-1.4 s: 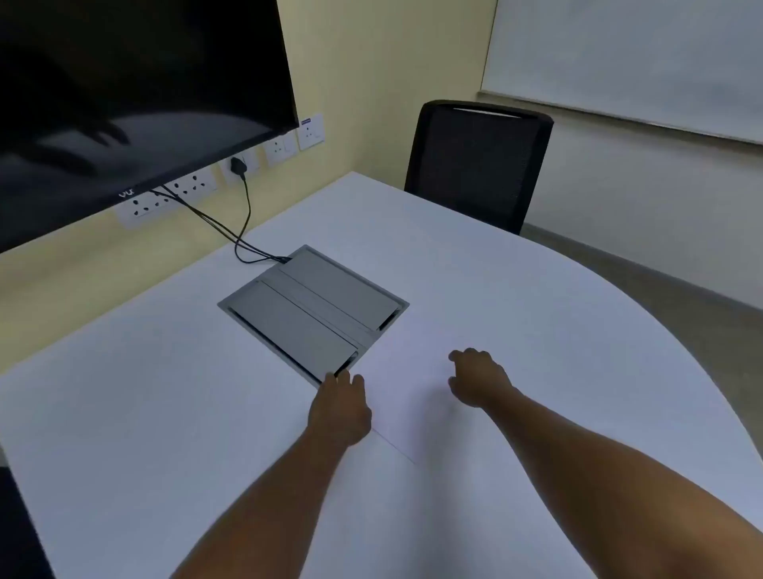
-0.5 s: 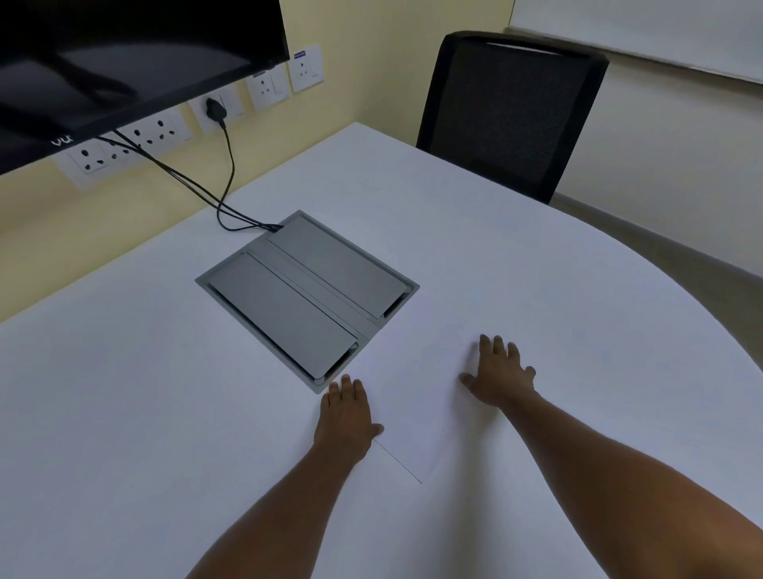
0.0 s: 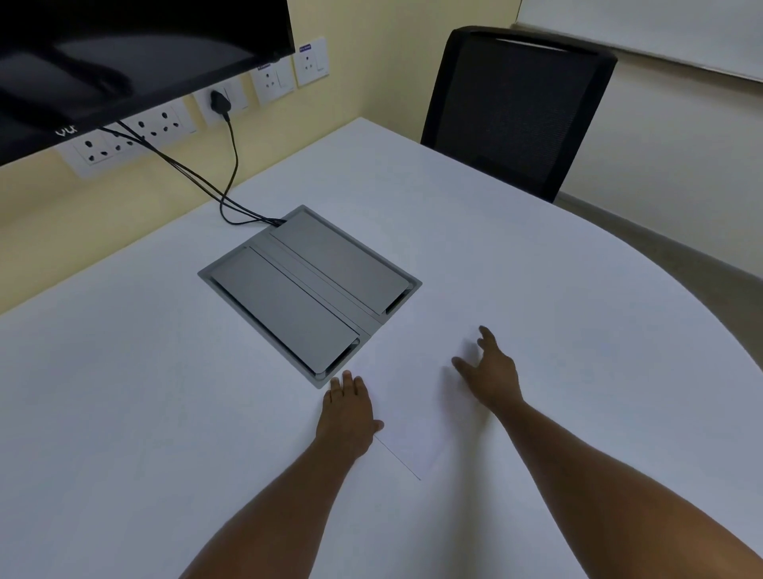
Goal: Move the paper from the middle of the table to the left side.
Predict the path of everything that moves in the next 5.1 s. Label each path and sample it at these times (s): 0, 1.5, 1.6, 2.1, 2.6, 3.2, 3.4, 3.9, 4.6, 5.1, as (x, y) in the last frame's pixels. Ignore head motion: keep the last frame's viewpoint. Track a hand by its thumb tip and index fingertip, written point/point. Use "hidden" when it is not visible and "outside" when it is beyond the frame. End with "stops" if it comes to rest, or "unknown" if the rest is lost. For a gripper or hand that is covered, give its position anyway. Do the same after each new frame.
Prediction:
white paper sheet: (427, 376) (431, 368) (432, 363) (374, 345) (270, 364) (172, 402) (150, 421) (137, 444) (140, 464) (139, 460)
left hand: (379, 416)/(353, 371) (375, 405)/(354, 369) (368, 400)/(343, 371) (300, 406)/(302, 421) (191, 453)/(207, 442) (60, 488)/(80, 480) (33, 507)/(53, 498) (27, 526)/(43, 519) (40, 525)/(47, 522) (42, 530)/(43, 523)
right hand: (456, 358)/(485, 329) (474, 377)/(470, 382) (475, 371)/(471, 376) (417, 365)/(421, 375) (311, 383)/(312, 388) (250, 402)/(243, 417) (226, 420)/(223, 436) (209, 443)/(205, 460) (211, 445)/(206, 467) (213, 448)/(213, 471)

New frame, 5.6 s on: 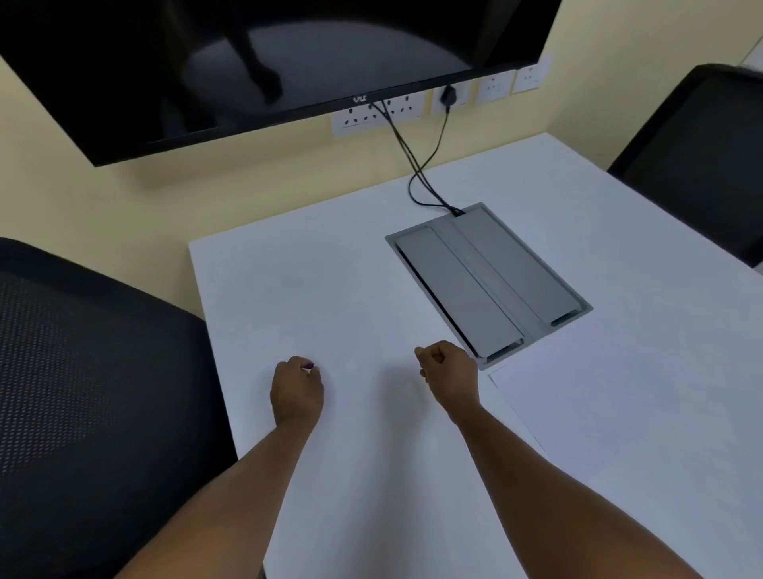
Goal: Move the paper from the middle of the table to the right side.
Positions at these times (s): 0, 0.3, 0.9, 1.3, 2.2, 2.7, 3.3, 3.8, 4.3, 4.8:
white paper sheet: (584, 394) (584, 394) (584, 394) (584, 394) (596, 396) (613, 393) (731, 435) outside outside outside
left hand: (310, 370)/(310, 366) (402, 359)/(399, 361) (540, 403)/(514, 367) (559, 427)/(523, 373) (555, 428)/(521, 371) (568, 410)/(524, 364) (656, 446)/(641, 462) (733, 546)/(715, 546) outside outside
right hand: (420, 349)/(424, 366) (496, 355)/(499, 342) (613, 391)/(630, 364) (629, 399)/(659, 380) (670, 377)/(706, 403) (681, 424)/(685, 432) outside outside outside outside

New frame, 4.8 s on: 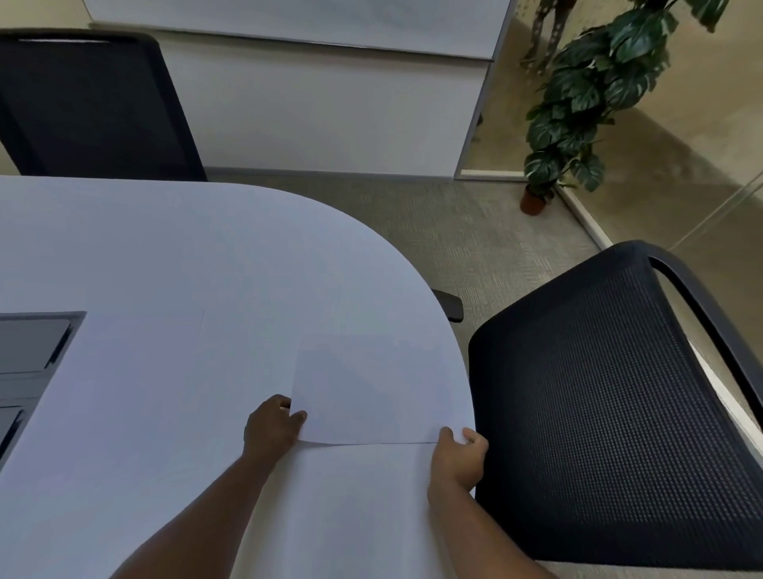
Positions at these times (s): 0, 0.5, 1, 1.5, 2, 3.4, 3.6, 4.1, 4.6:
left hand: (303, 412)/(295, 410) (301, 416)/(287, 403) (278, 378)/(259, 365) (190, 358)/(165, 335) (145, 397)/(82, 322) unknown
right hand: (446, 431)/(462, 430) (440, 427)/(443, 412) (393, 367)/(386, 355) (325, 309)/(314, 292) (343, 311)/(327, 267) outside unknown

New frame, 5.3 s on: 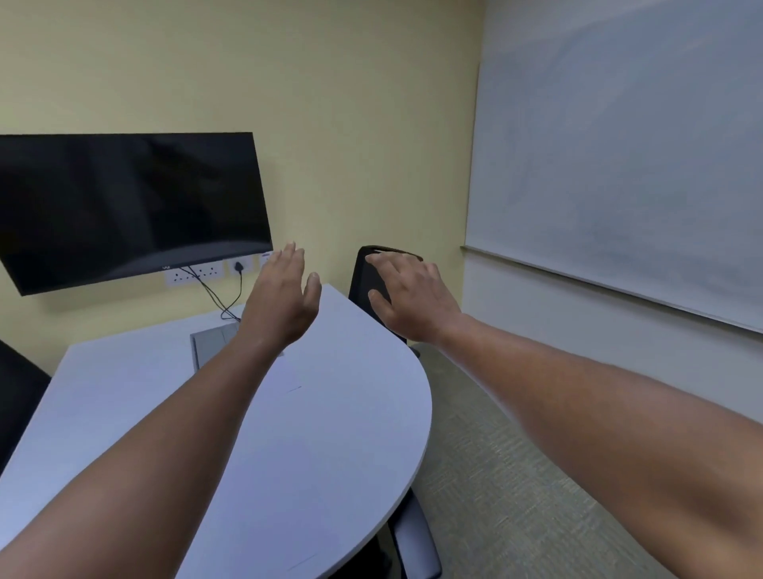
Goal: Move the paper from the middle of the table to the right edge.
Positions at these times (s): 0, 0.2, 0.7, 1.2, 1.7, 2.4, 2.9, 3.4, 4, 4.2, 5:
white paper sheet: (272, 376) (272, 376) (272, 376) (272, 376) (272, 376) (272, 376) (272, 376) (272, 376) (272, 376) (272, 376) (252, 381)
left hand: (312, 274)/(298, 248) (310, 273)/(295, 249) (353, 266)/(331, 245) (365, 285)/(344, 270) (327, 321)/(308, 316) (290, 330)/(271, 325) (285, 345)/(264, 342) (277, 377)/(253, 377) (273, 390)/(249, 392) stops
right hand: (376, 290)/(374, 257) (366, 277)/(364, 246) (399, 259)/(394, 231) (401, 270)/(391, 247) (356, 300)/(345, 284) (324, 310)/(314, 301) (301, 323)/(291, 317) (294, 354)/(284, 344) (286, 367)/(277, 359) (283, 370)/(274, 361) (278, 360)/(285, 363)

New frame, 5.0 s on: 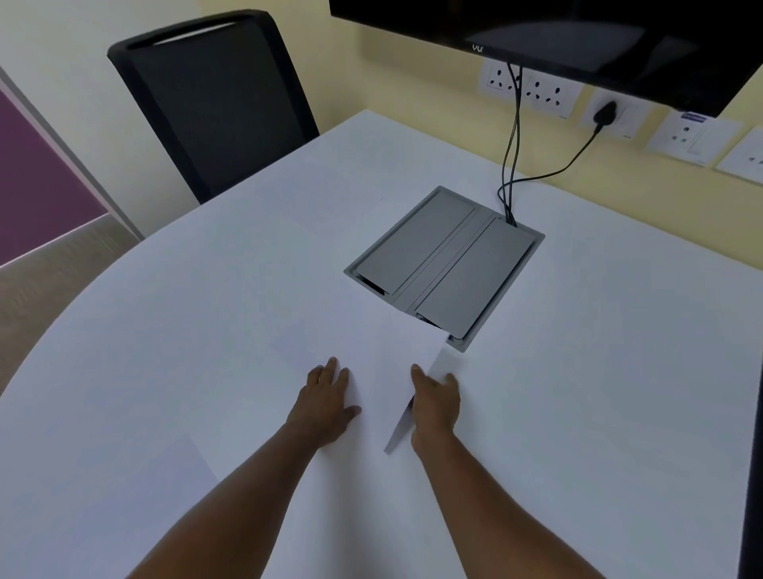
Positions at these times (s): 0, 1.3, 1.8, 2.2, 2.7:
white paper sheet: (361, 352) (589, 352) (616, 383) (618, 389) (619, 389)
left hand: (358, 404)/(342, 364) (476, 340)/(480, 337) (522, 351)/(515, 341) (524, 358)/(515, 347) (526, 367)/(518, 355)
right hand: (413, 369)/(437, 374) (667, 399)/(660, 392) (705, 436)/(698, 450) (704, 441)/(706, 443) (707, 436)/(719, 439)

